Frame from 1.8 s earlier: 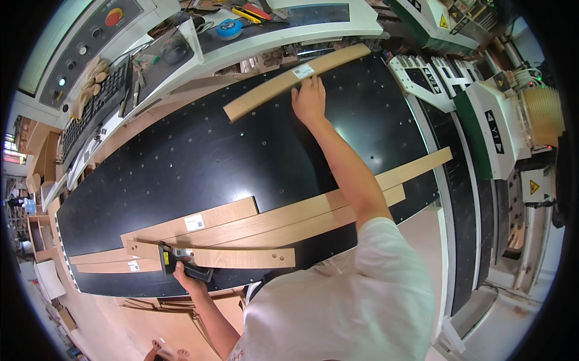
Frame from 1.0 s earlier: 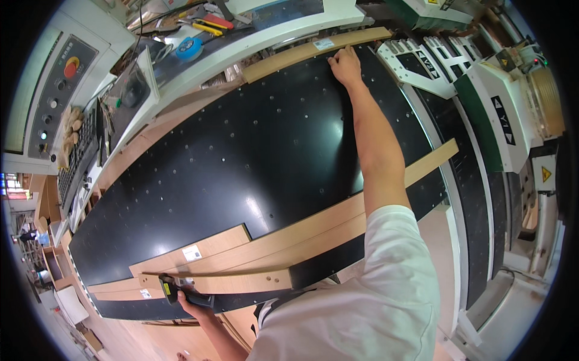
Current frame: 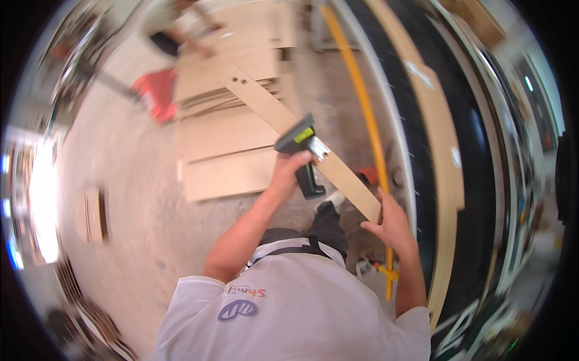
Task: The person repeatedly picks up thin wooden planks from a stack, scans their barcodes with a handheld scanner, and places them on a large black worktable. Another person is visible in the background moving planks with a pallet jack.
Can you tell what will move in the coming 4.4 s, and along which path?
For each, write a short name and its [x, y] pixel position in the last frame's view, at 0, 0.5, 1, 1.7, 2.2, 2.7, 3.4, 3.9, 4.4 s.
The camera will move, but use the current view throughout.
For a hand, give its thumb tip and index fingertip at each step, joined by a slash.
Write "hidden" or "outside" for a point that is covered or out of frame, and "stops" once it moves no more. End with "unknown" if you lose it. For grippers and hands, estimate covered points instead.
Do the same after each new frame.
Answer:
black handheld barcode scanner: [299, 152] [180, 255] [193, 297] [125, 275] [128, 277] [100, 263] [116, 272] [97, 227] [141, 244]
short labelled wooden plank: [306, 144] [207, 209] [178, 192] [130, 202] [110, 212] [91, 215] stops
left hand: [308, 154]/[315, 143] [182, 254]/[188, 253] [191, 294]/[198, 298] [123, 271]/[129, 276] [125, 273]/[131, 277] [98, 260]/[101, 263] [116, 272]/[118, 275] [98, 229]/[99, 230] [136, 247]/[139, 240]
right hand: [367, 224]/[382, 190] [231, 225]/[236, 208] [179, 197]/[182, 187] [123, 204]/[124, 199] [104, 213]/[104, 207] [87, 220]/[86, 217] [112, 206]/[116, 204] [148, 272]/[152, 274] [159, 267]/[161, 266]

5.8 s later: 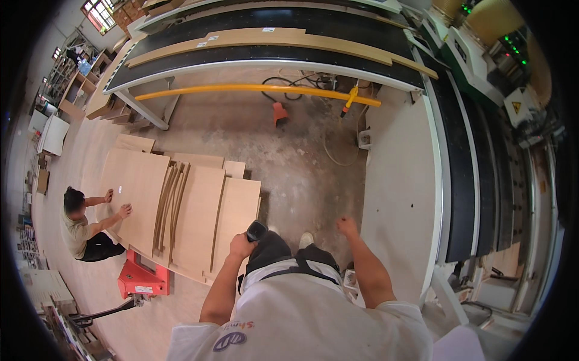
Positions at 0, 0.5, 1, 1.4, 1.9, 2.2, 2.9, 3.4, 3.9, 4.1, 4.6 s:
black handheld barcode scanner: [255, 233] [258, 147] [257, 63] [267, 32] [279, 39] [284, 38] [279, 39] [273, 41] [277, 39] stops
yellow air blow gun: [351, 97] [351, 97] [349, 98] [392, 96] [331, 33] [313, 29] [338, 30] [402, 84] [378, 45] [379, 47] [371, 53]
left hand: [256, 243]/[248, 239] [258, 156]/[250, 154] [263, 60]/[262, 64] [271, 28]/[271, 35] [283, 35]/[281, 45] [287, 34]/[284, 45] [282, 34]/[281, 40] [276, 37]/[276, 40] [279, 36]/[277, 44] [279, 38]/[275, 47] [280, 40]/[278, 49]
right hand: [337, 220]/[339, 221] [342, 208]/[341, 210] [343, 123]/[345, 126] [393, 125]/[393, 125] [352, 88]/[347, 102] [344, 73]/[344, 92] [352, 88]/[346, 94] [402, 133]/[393, 137] [386, 99]/[375, 104] [385, 98]/[376, 105] [375, 98]/[369, 107]

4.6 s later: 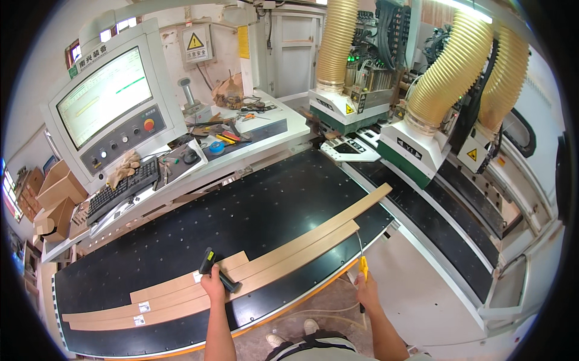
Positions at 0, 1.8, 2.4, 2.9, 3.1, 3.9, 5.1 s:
yellow air blow gun: [364, 268] [354, 266] [393, 263] [430, 272] [374, 270] [351, 323] [354, 264]
right hand: [362, 272]/[358, 281] [355, 271]/[352, 284] [385, 268]/[380, 276] [432, 268]/[419, 269] [377, 278]/[369, 283] [350, 329]/[361, 324] [351, 271]/[353, 277]

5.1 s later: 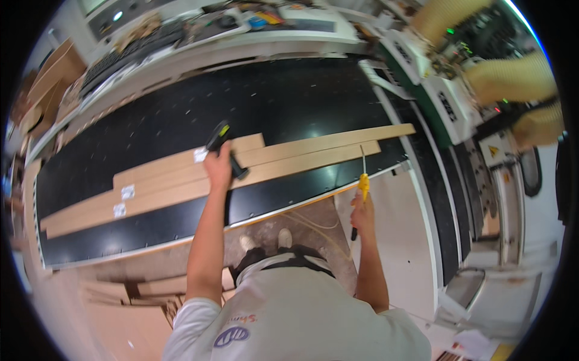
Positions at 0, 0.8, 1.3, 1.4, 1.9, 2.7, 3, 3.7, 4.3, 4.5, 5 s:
short labelled wooden plank: hidden hidden hidden hidden hidden hidden hidden hidden [360, 54] [360, 54] [293, 56]
yellow air blow gun: [364, 186] [370, 175] [366, 160] [363, 159] [359, 157] [361, 157] [379, 166] [388, 175] hidden hidden hidden
left hand: [229, 142]/[227, 148] [224, 145]/[222, 153] [221, 146]/[222, 152] [221, 145]/[221, 152] [219, 147]/[220, 156] [220, 146]/[222, 155] [220, 147]/[221, 153] [221, 137]/[220, 137] [220, 140]/[221, 145] [219, 144]/[219, 148] [220, 149]/[222, 161]
right hand: [359, 192]/[357, 199] [369, 176]/[364, 181] [364, 159]/[359, 169] [362, 158]/[357, 167] [358, 156]/[356, 164] [359, 156]/[358, 164] [377, 161]/[373, 168] [389, 170]/[384, 173] [352, 194]/[353, 194] [394, 164]/[397, 163] [295, 74]/[296, 65]

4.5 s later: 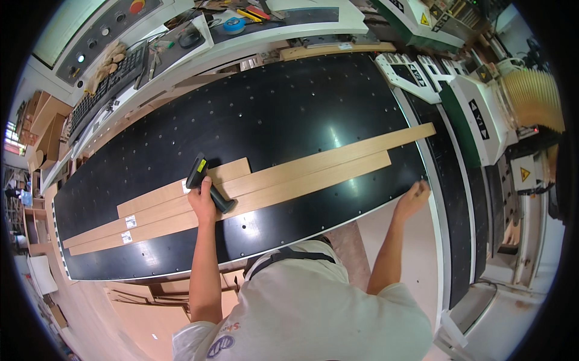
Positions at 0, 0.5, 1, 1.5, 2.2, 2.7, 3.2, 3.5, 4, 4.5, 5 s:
black handheld barcode scanner: [204, 180] [206, 183] [207, 183] [209, 185] [186, 220] [181, 225] [183, 221] [189, 214] [227, 329] outside [381, 339]
short labelled wooden plank: [338, 49] [290, 55] [286, 89] [212, 188] [220, 218] [217, 227] [219, 224] [222, 215] [235, 325] outside outside
short labelled wooden plank: [181, 187] [181, 187] [181, 187] [181, 187] [267, 94] [332, 50] [334, 50] [337, 50] hidden hidden hidden
left hand: [206, 176]/[210, 176] [209, 180]/[214, 190] [213, 179]/[216, 193] [211, 187]/[219, 187] [183, 220]/[187, 214] [178, 225]/[183, 220] [180, 223]/[188, 221] [189, 216]/[198, 216] [225, 329]/[231, 321] outside [376, 342]/[381, 336]
right hand: [412, 183]/[416, 181] [296, 76]/[297, 65] [297, 99]/[294, 84] [234, 188]/[221, 173] [314, 93]/[314, 82] [312, 62]/[322, 58] [326, 63]/[329, 62] [324, 66]/[328, 66] [259, 272]/[236, 263] [301, 346]/[289, 342] [293, 359]/[284, 357]

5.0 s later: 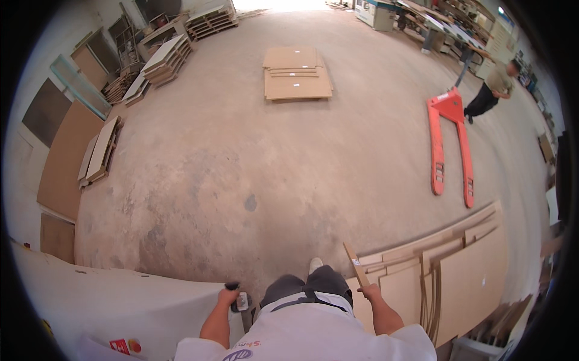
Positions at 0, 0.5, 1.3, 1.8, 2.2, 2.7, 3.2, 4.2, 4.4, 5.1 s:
black handheld barcode scanner: [233, 291] [240, 244] [228, 178] [242, 114] [235, 126] [278, 113] [330, 217] [368, 294] [349, 336] outside
short labelled wooden plank: [356, 265] [329, 196] [301, 111] [300, 78] [300, 78] [300, 78] [300, 78] hidden hidden hidden
left hand: [240, 293]/[234, 292] [246, 241]/[241, 243] [234, 174]/[227, 182] [246, 114]/[242, 119] [237, 126]/[232, 129] [274, 116]/[273, 115] [321, 210]/[326, 208] [370, 284]/[373, 284] [345, 330]/[350, 326] outside
right hand: [356, 290]/[365, 293] [336, 212]/[345, 213] [308, 115]/[313, 114] [297, 82]/[299, 81] [318, 129]/[323, 131] [268, 222]/[264, 226] [269, 248]/[265, 248] [271, 295]/[268, 293] [275, 318]/[272, 315] [268, 345]/[268, 342]

